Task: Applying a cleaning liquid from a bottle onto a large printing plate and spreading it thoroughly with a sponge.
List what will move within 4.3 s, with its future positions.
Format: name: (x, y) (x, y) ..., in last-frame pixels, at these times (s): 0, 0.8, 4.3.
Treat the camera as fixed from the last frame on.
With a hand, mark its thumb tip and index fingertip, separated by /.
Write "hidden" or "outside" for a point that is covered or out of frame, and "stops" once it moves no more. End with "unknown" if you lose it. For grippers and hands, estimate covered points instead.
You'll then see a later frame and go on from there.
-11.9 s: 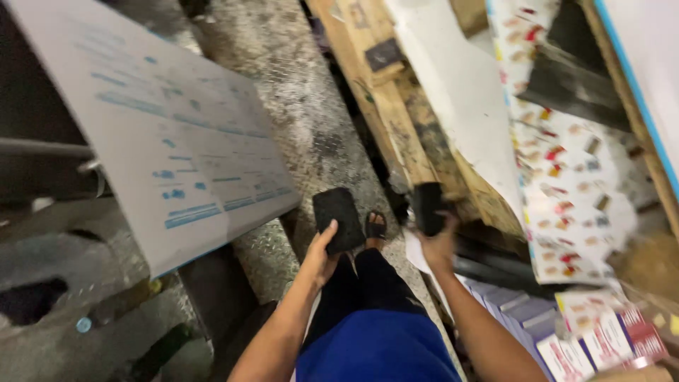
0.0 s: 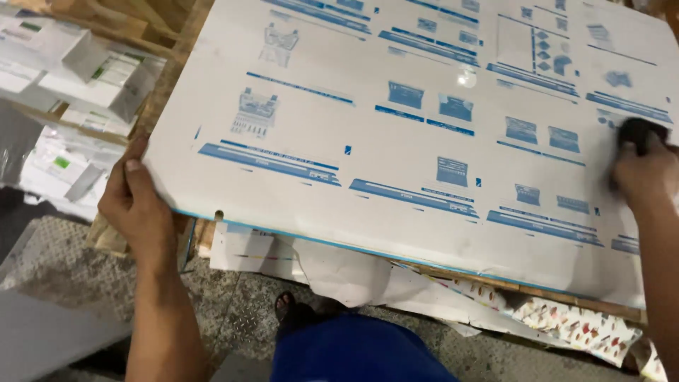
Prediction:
black sponge: hidden (533, 184) (352, 17)
left hand: (136, 160)/(147, 140) (116, 137)/(120, 123) unknown

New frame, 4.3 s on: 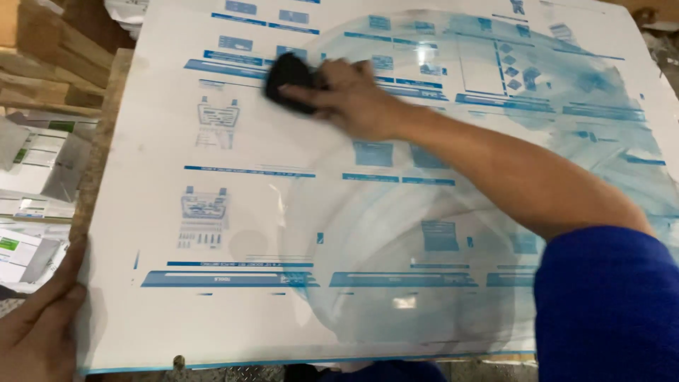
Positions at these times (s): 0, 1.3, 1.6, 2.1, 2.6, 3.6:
black sponge: (292, 83) (210, 2) (146, 166) (119, 212) (103, 297) (158, 255)
right hand: (327, 108)/(299, 85) (234, 26)/(203, 3) (199, 149)/(150, 149) (171, 193)/(116, 191) (174, 269)/(98, 278) (223, 235)/(171, 232)

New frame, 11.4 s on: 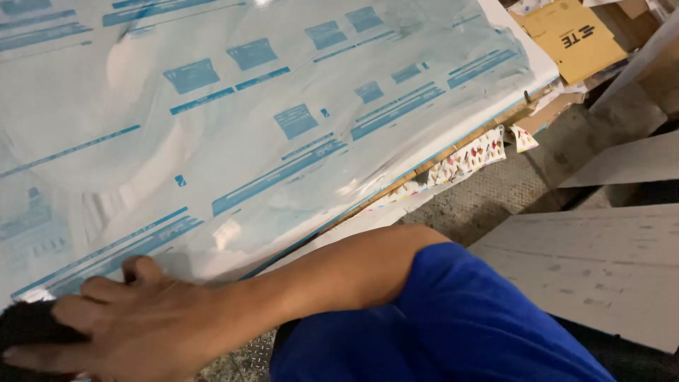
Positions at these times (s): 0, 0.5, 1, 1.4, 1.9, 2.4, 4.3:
black sponge: (37, 340) (534, 66) (509, 20) (414, 7) outside outside hidden
right hand: outside/(23, 352) (525, 91)/(530, 60) (502, 35)/(515, 11) (426, 29)/(427, 9) (356, 20)/outside outside unknown

